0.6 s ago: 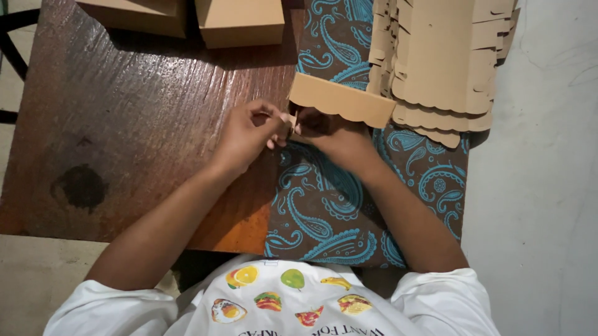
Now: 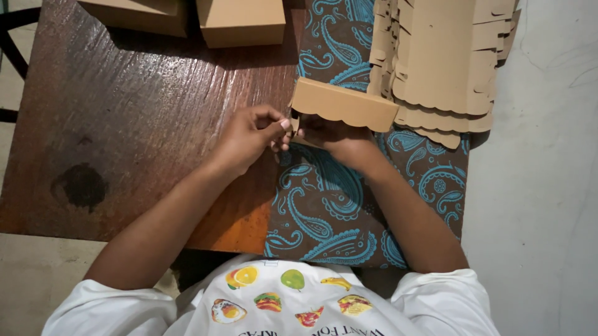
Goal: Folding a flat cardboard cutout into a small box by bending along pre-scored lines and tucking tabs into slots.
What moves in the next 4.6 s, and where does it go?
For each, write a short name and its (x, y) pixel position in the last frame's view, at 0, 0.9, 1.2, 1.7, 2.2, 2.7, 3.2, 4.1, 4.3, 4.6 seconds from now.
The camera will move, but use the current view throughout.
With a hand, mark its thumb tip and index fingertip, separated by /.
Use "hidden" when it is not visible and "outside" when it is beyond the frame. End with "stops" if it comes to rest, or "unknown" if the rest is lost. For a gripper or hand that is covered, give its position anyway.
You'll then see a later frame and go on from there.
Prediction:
left hand: (290, 124)/(290, 124) (290, 127)/(289, 127) (293, 124)/(293, 124) (296, 125)/(292, 124) (293, 122)/(292, 111) (297, 124)/(292, 109) (295, 127)/(291, 113) (297, 87)/(329, 49) (291, 78)/(327, 45) (287, 80)/(318, 56)
right hand: (299, 135)/(295, 122) (292, 134)/(295, 118) (286, 132)/(297, 114) (289, 133)/(296, 114) (295, 126)/(301, 115) (297, 129)/(294, 110) (294, 149)/(288, 120) (407, 129)/(421, 76) (411, 116)/(424, 73) (398, 111)/(405, 83)

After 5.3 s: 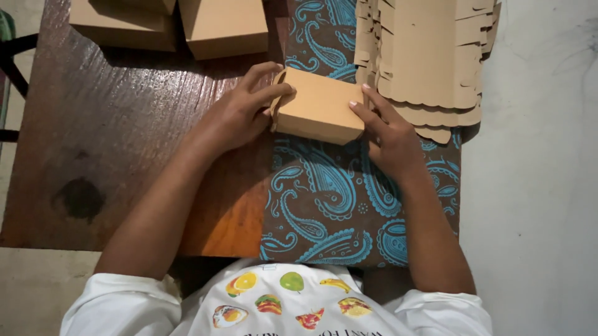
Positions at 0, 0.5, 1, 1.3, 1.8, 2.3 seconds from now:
left hand: (266, 113)/(290, 93) (276, 127)/(294, 95) (281, 139)/(296, 99) (285, 135)/(292, 96) (295, 146)/(295, 93) (296, 122)/(291, 73)
right hand: (374, 130)/(353, 104) (372, 130)/(354, 102) (361, 144)/(351, 109) (349, 146)/(345, 114) (339, 147)/(359, 91) (338, 130)/(359, 92)

